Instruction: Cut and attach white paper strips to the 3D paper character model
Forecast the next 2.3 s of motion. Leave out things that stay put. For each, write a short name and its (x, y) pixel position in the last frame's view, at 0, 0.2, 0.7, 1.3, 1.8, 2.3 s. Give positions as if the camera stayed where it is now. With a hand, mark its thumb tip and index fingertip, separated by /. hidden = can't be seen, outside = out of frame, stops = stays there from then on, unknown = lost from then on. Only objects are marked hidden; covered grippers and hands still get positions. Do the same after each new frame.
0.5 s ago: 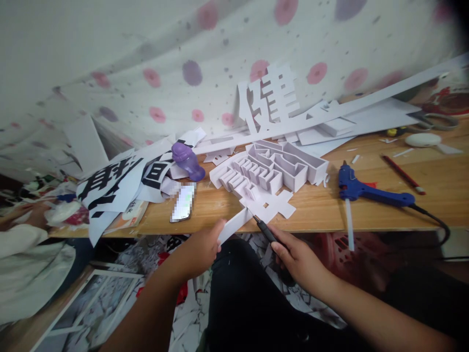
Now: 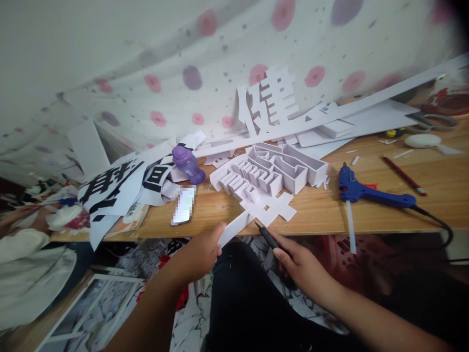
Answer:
white paper strip: (234, 229) (234, 232) (226, 244) (211, 249) (276, 298) (280, 301)
black utility knife: (272, 242) (273, 243) (285, 258) (321, 249) (360, 236) (361, 245)
left hand: (220, 244)/(228, 230) (222, 247)/(229, 233) (209, 265)/(220, 237) (202, 263)/(208, 233) (273, 308)/(272, 282) (278, 315)/(281, 287)
right hand: (274, 247)/(263, 230) (275, 249)/(264, 230) (290, 267)/(273, 239) (317, 259)/(301, 235) (339, 263)/(328, 253) (342, 261)/(316, 247)

